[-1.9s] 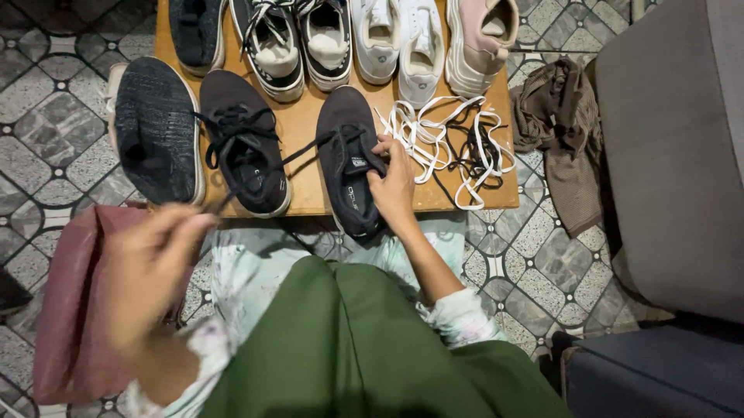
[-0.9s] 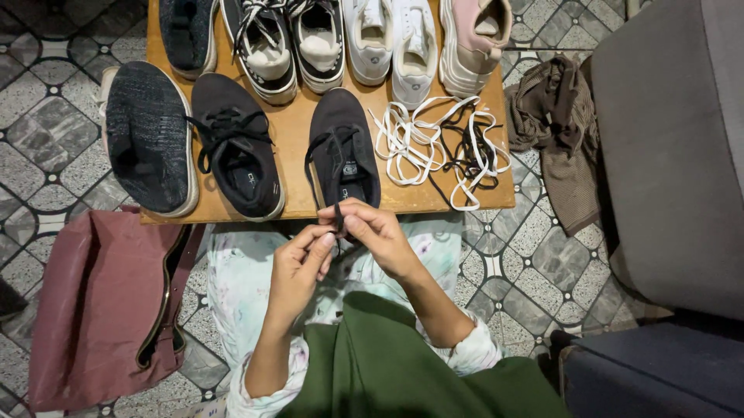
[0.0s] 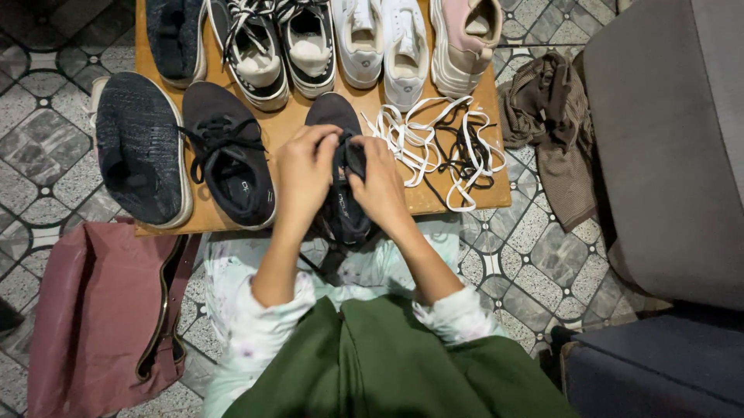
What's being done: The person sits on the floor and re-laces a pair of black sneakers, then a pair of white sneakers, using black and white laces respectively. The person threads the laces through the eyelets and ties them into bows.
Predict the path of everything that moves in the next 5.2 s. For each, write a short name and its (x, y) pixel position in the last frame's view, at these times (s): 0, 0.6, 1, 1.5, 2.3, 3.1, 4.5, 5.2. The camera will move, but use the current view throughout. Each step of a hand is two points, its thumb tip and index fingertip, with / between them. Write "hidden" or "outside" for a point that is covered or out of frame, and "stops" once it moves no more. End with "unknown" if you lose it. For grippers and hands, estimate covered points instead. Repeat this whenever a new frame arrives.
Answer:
black sneaker: (342, 172) (342, 163) (340, 161) (342, 162) (340, 159) (337, 157) (338, 161) (341, 168)
black shoelace: (343, 142) (334, 138) (332, 136) (334, 134) (334, 133) (331, 130) (330, 132) (342, 139)
left hand: (329, 141)/(333, 133) (345, 147)/(344, 148) (349, 149)/(345, 149) (342, 143)/(342, 145) (344, 145)/(345, 145) (345, 142)/(344, 144) (347, 140)/(344, 142) (341, 138)/(337, 135)
right hand: (352, 172)/(356, 142) (362, 152)/(366, 141) (360, 151)/(360, 144) (356, 154)/(359, 141) (355, 152)/(356, 137) (353, 148)/(355, 136) (359, 142)/(359, 136) (353, 140)/(353, 142)

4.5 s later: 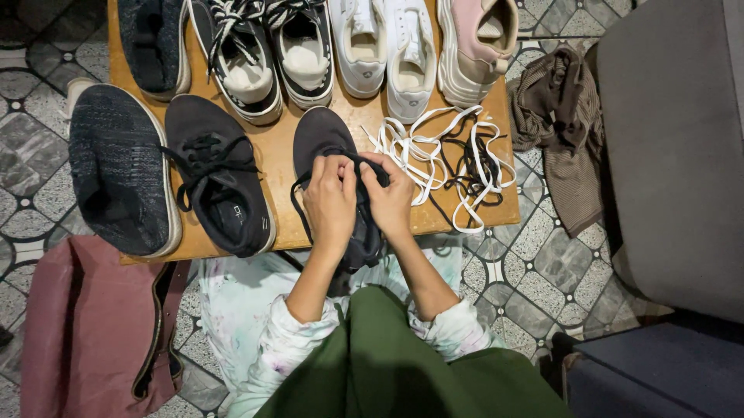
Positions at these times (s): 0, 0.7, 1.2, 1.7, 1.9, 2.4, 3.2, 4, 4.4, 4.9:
black sneaker: (342, 186) (345, 191) (345, 199) (351, 199) (340, 209) (336, 205) (332, 203) stops
black shoelace: (332, 156) (345, 159) (352, 161) (390, 173) (377, 182) (345, 177) (369, 171) (349, 176) stops
left hand: (351, 165)/(348, 166) (345, 162)/(341, 159) (361, 242)/(323, 203) (319, 241)/(306, 196) (313, 250)/(296, 208) (335, 211)/(315, 183) (319, 207)/(303, 191) (312, 200)/(308, 188) (298, 196)/(296, 183) (303, 195)/(297, 185)
right hand: (364, 165)/(364, 156) (357, 158)/(357, 159) (411, 155)/(401, 156) (532, 162)/(536, 160) (431, 175)/(434, 168) (359, 187)/(360, 175) (435, 166)/(431, 162) (337, 188)/(335, 186) (327, 193)/(329, 187) (319, 193)/(323, 190)

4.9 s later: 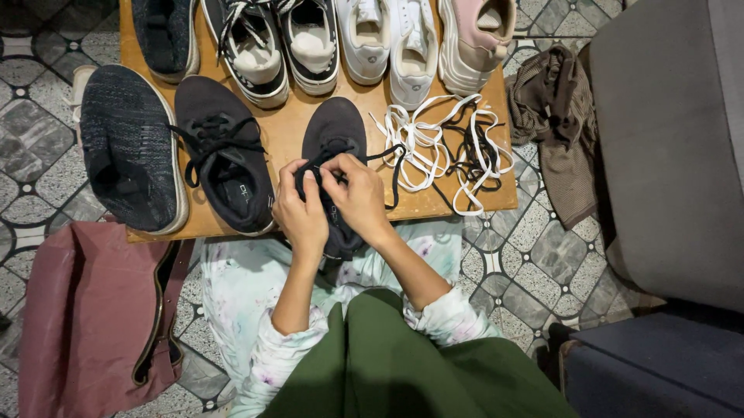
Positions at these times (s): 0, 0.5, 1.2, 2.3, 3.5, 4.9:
black shoelace: (355, 156) (351, 152) (348, 152) (348, 157) (335, 156) (321, 172)
left hand: (308, 172)/(303, 163) (312, 172)/(308, 164) (308, 170)/(310, 164) (316, 160)/(316, 160) (323, 183)/(311, 178) (305, 206)/(300, 195)
right hand: (324, 171)/(328, 169) (323, 171)/(327, 168) (327, 167)/(328, 161) (331, 190)/(340, 167) (346, 198)/(374, 141) (374, 180)/(376, 151)

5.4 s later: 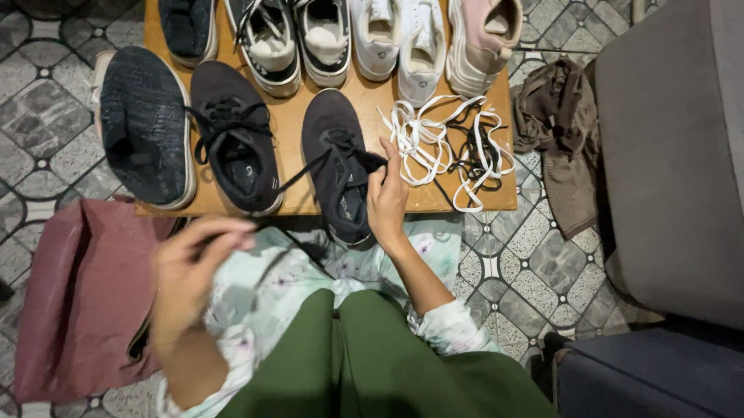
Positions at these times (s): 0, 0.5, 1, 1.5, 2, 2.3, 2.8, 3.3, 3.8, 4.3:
black shoelace: (305, 171) (273, 170) (311, 163) (333, 142) (335, 142) (335, 142) (336, 140) (336, 137) (341, 138) (382, 150)
left hand: (233, 238)/(240, 226) outside/(8, 307) (244, 222)/(252, 186) (353, 153)/(357, 139) (357, 159)/(355, 157) (359, 158)/(354, 157) (360, 156)/(353, 159) (361, 153)/(355, 154) (358, 167)/(351, 151) (345, 186)/(336, 156)
right hand: (381, 169)/(386, 139) (382, 169)/(388, 142) (381, 159)/(379, 164) (381, 158)/(380, 168) (382, 158)/(377, 153) (382, 156)/(377, 152) (381, 156)/(376, 150) (373, 163)/(369, 144) (363, 151)/(362, 152) (548, 150)/(542, 155)

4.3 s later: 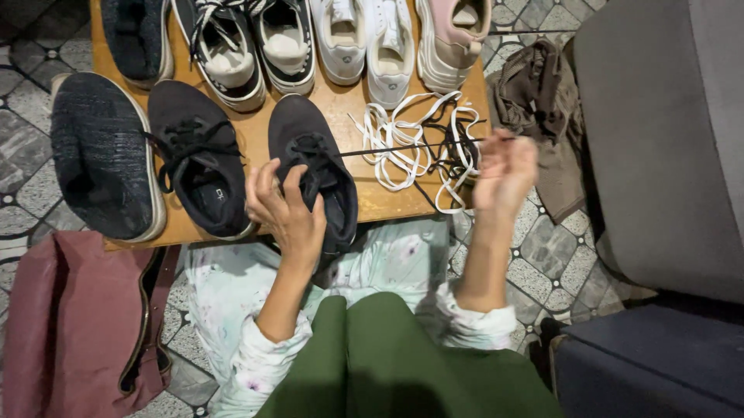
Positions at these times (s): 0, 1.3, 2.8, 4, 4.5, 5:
black shoelace: (355, 152) (318, 154) (340, 155) (326, 157) (327, 159) (308, 178)
left hand: (316, 197)/(301, 169) (319, 194)/(282, 180) (307, 191)/(299, 180) (314, 187)/(309, 176) (316, 188)/(315, 180) (241, 185)/(243, 186)
right hand: (524, 139)/(519, 143) (348, 161)/(351, 154) (318, 181)/(322, 173) (328, 196)/(329, 151) (327, 184)/(340, 162) (355, 197)/(361, 159)

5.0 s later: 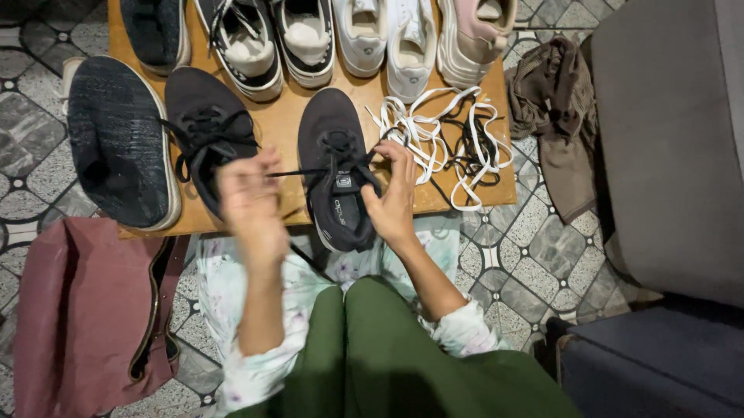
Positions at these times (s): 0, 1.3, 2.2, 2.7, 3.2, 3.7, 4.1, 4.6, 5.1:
black shoelace: (323, 165) (334, 151) (334, 159) (334, 153) (332, 171) (300, 183) (338, 151) (333, 147) (330, 148)
left hand: (257, 169)/(258, 170) (325, 176)/(320, 167) (95, 335)/(71, 326) (324, 181)/(317, 167) (308, 239)/(315, 226) (175, 299)/(170, 286) (346, 184)/(342, 167) (354, 165)/(357, 170) (361, 170)/(360, 172)
right hand: (370, 186)/(378, 148) (371, 180)/(372, 161) (371, 179)/(372, 162) (373, 179)/(374, 162) (372, 179)/(372, 163) (367, 172)/(371, 161) (373, 164)/(371, 161) (378, 164)/(371, 170) (371, 168)/(362, 165)

